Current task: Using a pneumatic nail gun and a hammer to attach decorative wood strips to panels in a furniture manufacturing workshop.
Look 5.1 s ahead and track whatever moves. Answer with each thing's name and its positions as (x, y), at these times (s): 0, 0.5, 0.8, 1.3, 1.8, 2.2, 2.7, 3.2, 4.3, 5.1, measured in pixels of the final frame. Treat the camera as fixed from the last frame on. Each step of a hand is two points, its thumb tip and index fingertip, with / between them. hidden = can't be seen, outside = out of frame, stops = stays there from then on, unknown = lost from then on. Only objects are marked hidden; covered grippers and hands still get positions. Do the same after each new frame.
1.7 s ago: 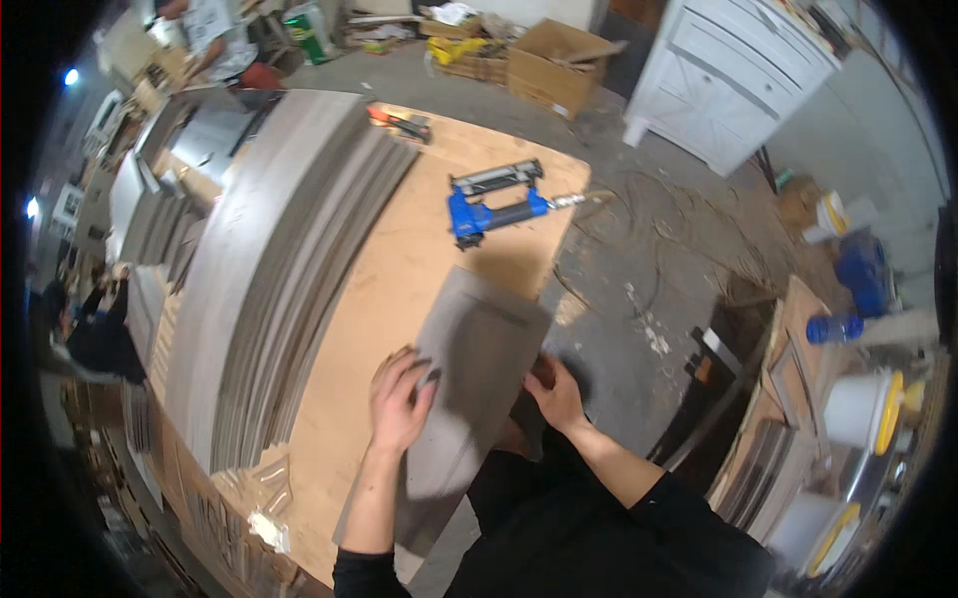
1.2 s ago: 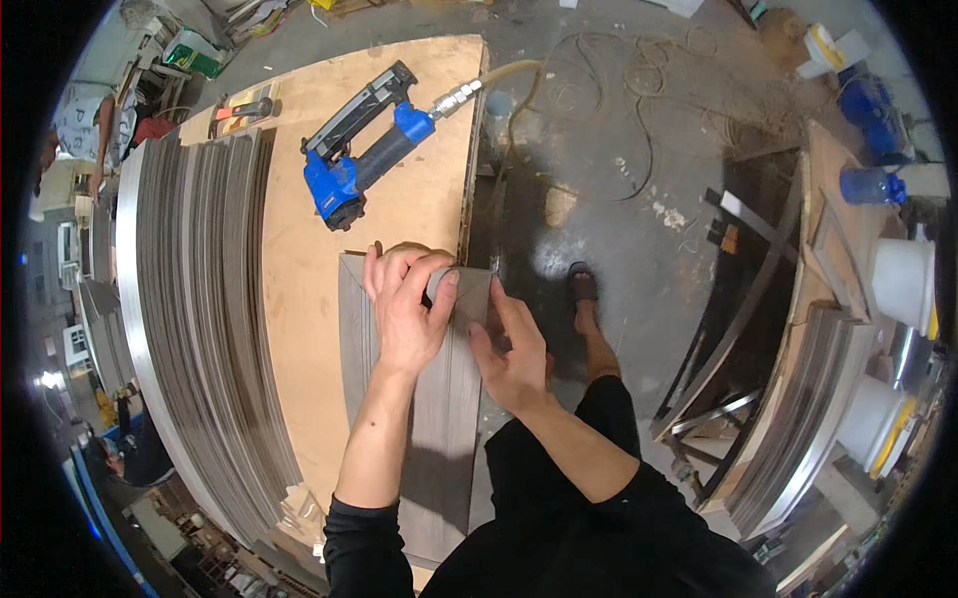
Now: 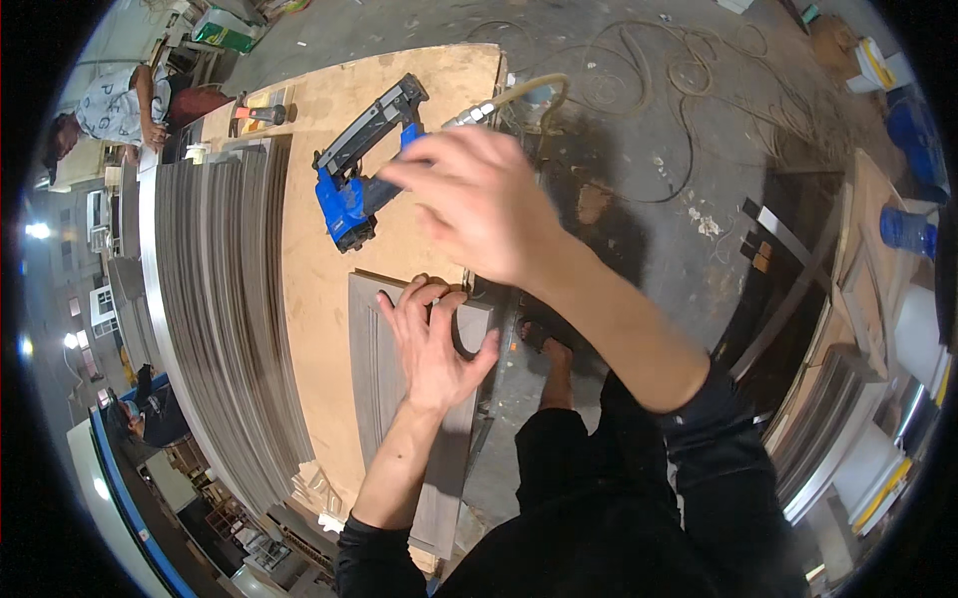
grey wood-grain panel with trim: (416, 411) (414, 413) (422, 413) (439, 415) (435, 415) (429, 422) (426, 427) (428, 452) (426, 484) (424, 482)
blue pneumatic nail gun: (367, 161) (373, 186) (590, 308) (557, 360) (558, 362) (604, 337) (412, 134) (413, 129) (413, 129) (413, 113)
left hand: (489, 334)/(461, 294) (495, 329)/(470, 290) (491, 330)/(464, 291) (479, 331)/(457, 292) (477, 332)/(456, 295) (486, 326)/(464, 288) (481, 482)/(451, 469) (458, 507)/(436, 499) (479, 386)/(464, 383) (503, 381)/(455, 378)
right hand: (425, 207)/(397, 173) (401, 235)/(331, 173) (555, 368)/(573, 252) (544, 400)/(541, 322) (545, 405)/(538, 331) (574, 382)/(584, 297) (409, 191)/(352, 168) (513, 328)/(480, 278) (510, 414)/(495, 366) (402, 157)/(361, 125)

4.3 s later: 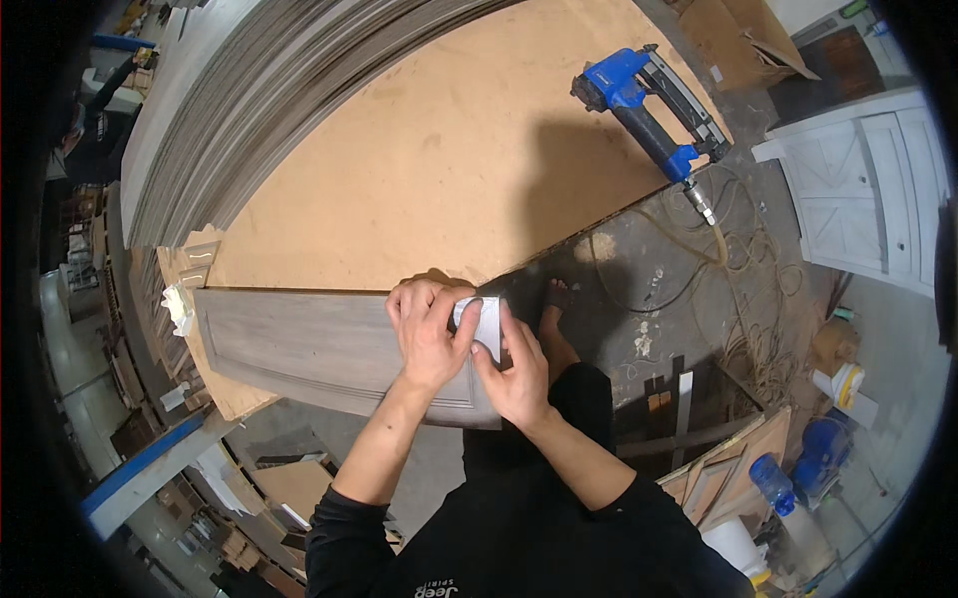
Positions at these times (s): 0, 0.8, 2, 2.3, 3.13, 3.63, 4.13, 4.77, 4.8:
grey wood-grain panel with trim: (344, 351) (355, 351) (374, 346) (375, 344) (340, 347) (375, 385) (415, 431) (386, 337) (380, 331)
blue pneumatic nail gun: (648, 109) (659, 106) (557, 335) (557, 334) (608, 94) stops
left hand: (476, 305)/(468, 294) (495, 318)/(468, 283) (477, 333)/(456, 295) (476, 332)/(458, 294) (432, 402)/(387, 405) (484, 464)/(454, 454) (460, 532)/(444, 512) (271, 396)/(281, 404) (259, 381)/(269, 390)
right hand: (474, 348)/(502, 302) (617, 112)/(628, 66) (568, 366)/(540, 305) (565, 366)/(540, 306) (491, 199)/(484, 158) (512, 383)/(502, 360) (424, 373)/(419, 363) (453, 347)/(461, 344) (447, 345)/(455, 341)

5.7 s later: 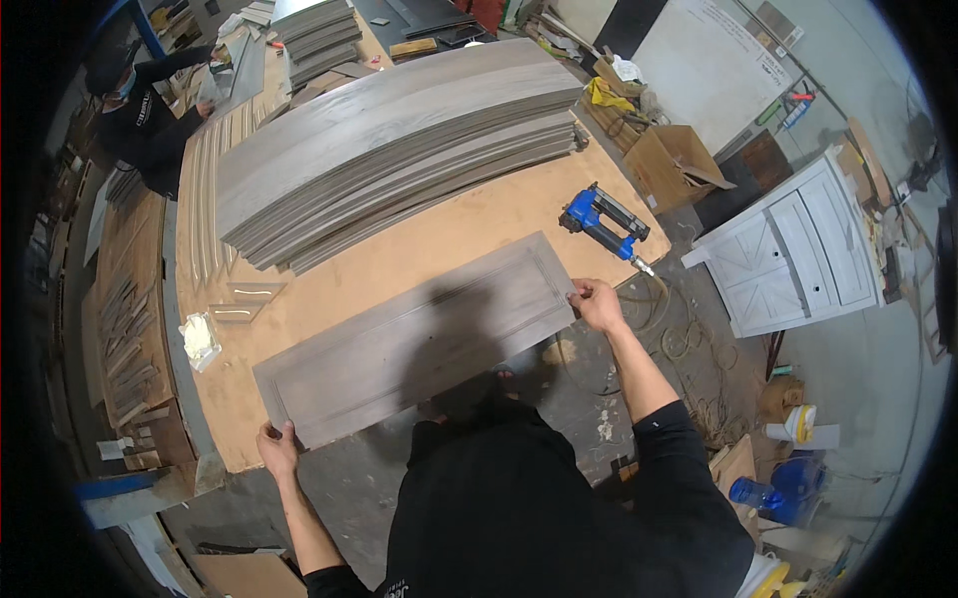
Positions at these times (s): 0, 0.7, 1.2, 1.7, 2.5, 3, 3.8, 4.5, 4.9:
grey wood-grain panel with trim: (419, 341) (425, 339) (416, 344) (402, 348) (414, 359) (416, 348) (417, 350) (412, 355) (399, 352)
left hand: (287, 423)/(277, 426) (298, 458)/(277, 432) (299, 456)/(277, 433) (304, 438)/(281, 421) (281, 409)/(275, 414) (261, 395)/(260, 387) (264, 395)/(259, 385) (288, 438)/(287, 439) (308, 452)/(287, 434)
right hand: (568, 294)/(569, 279) (584, 319)/(574, 293) (582, 318)/(572, 295) (585, 303)/(579, 277) (579, 265)/(581, 257) (557, 254)/(547, 246) (562, 254)/(563, 248) (598, 288)/(596, 288) (601, 300)/(597, 282)

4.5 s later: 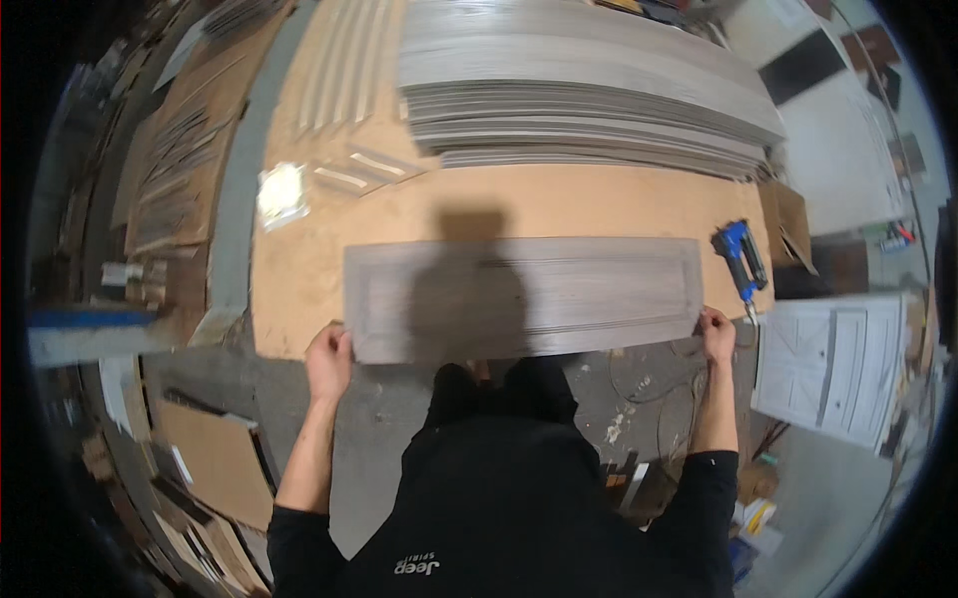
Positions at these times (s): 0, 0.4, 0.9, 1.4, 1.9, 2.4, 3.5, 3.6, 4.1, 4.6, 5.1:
grey wood-grain panel with trim: (527, 298) (518, 290) (526, 287) (529, 282) (538, 286) (535, 255) (540, 273) (540, 274) (547, 274) (540, 280) (532, 291)
left hand: (346, 334)/(344, 334) (367, 359)/(354, 332) (365, 352)/(353, 328) (365, 354)/(351, 331) (308, 294)/(290, 269) (332, 235)/(328, 228) (349, 335)/(341, 300) (347, 337)/(340, 301) (348, 334)/(340, 299) (319, 277)/(319, 288) (326, 287)/(325, 291)
right hand: (704, 311)/(700, 309) (703, 324)/(706, 306) (698, 327)/(701, 304) (695, 329)/(699, 309) (751, 294)/(755, 277) (710, 230)/(713, 219) (685, 327)/(693, 306) (683, 328)/(692, 307) (686, 327)/(694, 309) (683, 271)/(681, 270) (698, 286)/(695, 282)

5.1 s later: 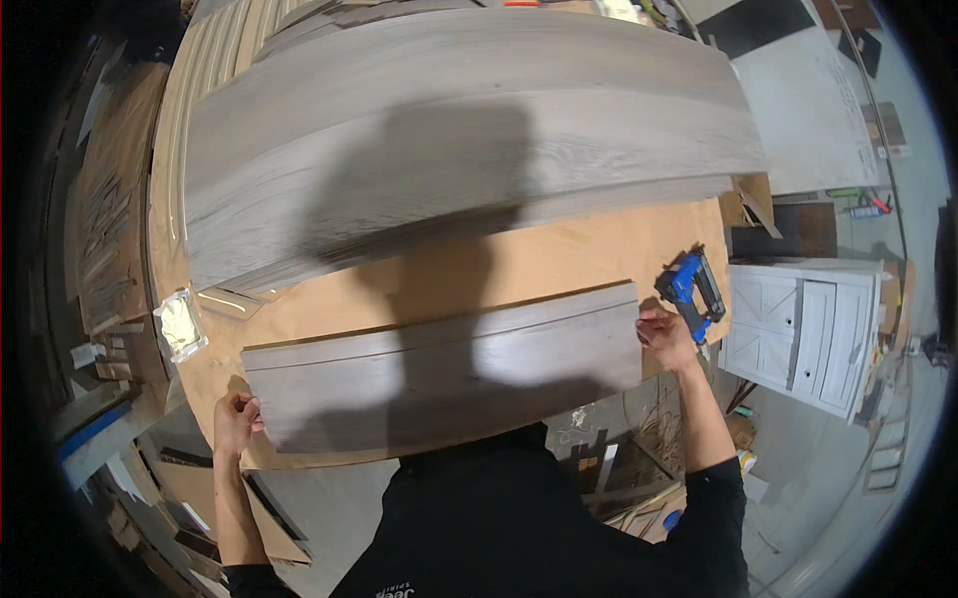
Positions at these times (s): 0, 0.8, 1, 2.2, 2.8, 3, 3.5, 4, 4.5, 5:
grey wood-grain panel with trim: (446, 377) (449, 393) (448, 389) (435, 309) (437, 321) (437, 320) (438, 322) (435, 313) (441, 315) (427, 326)
left hand: (254, 399)/(254, 401) (254, 365)/(252, 357) (256, 363)/(253, 356) (254, 398)/(255, 404) (294, 432)/(279, 415) (292, 429)/(278, 414) (293, 430)/(274, 410) (254, 382)/(255, 392) (247, 383)/(241, 372) (562, 389)/(571, 360)
right hand: (639, 324)/(637, 318) (642, 295)/(637, 285) (643, 294)/(639, 283) (620, 333)/(620, 329) (635, 356)/(637, 337) (634, 356)/(636, 339) (630, 362)/(635, 339) (623, 305)/(622, 303) (620, 312)/(620, 310) (666, 304)/(678, 282)

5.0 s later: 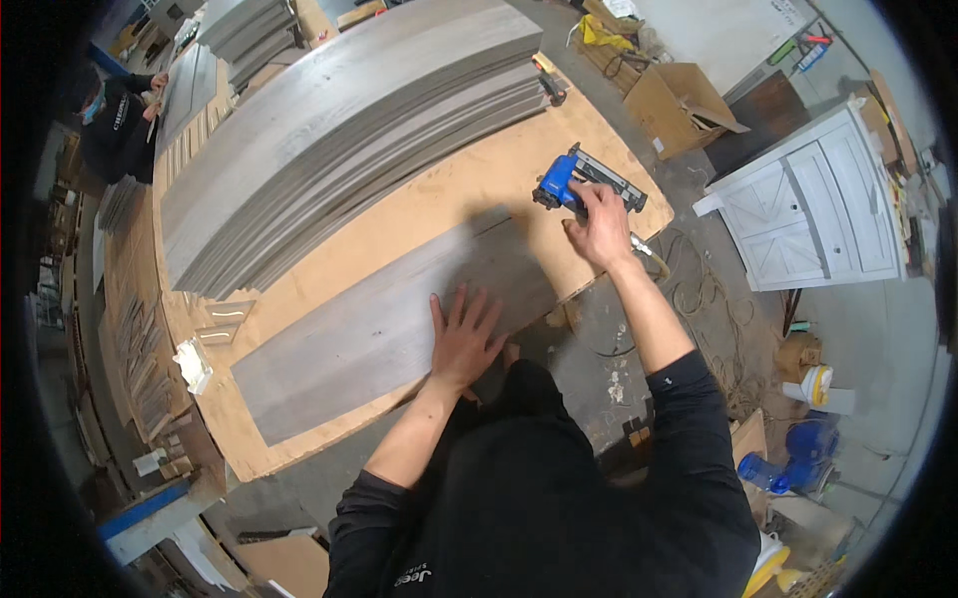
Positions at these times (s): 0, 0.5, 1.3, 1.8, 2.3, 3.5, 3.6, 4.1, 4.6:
blue pneumatic nail gun: (587, 182) (602, 241) (598, 295) (595, 315) (597, 317) (586, 232) (586, 240) (310, 395) (283, 432)
left hand: (500, 338)/(495, 304) (505, 336)/(501, 302) (510, 332)/(505, 298) (510, 332)/(506, 298) (508, 333)/(501, 298) (517, 316)/(467, 249) (458, 339)/(416, 297) (289, 435)/(277, 424) (286, 436)/(278, 426)
right hand: (573, 216)/(573, 189) (593, 261)/(575, 207) (577, 303)/(575, 276) (579, 325)/(572, 289) (580, 330)/(577, 282) (648, 200)/(589, 183) (647, 210)/(592, 181) (299, 416)/(282, 369) (282, 448)/(267, 427)

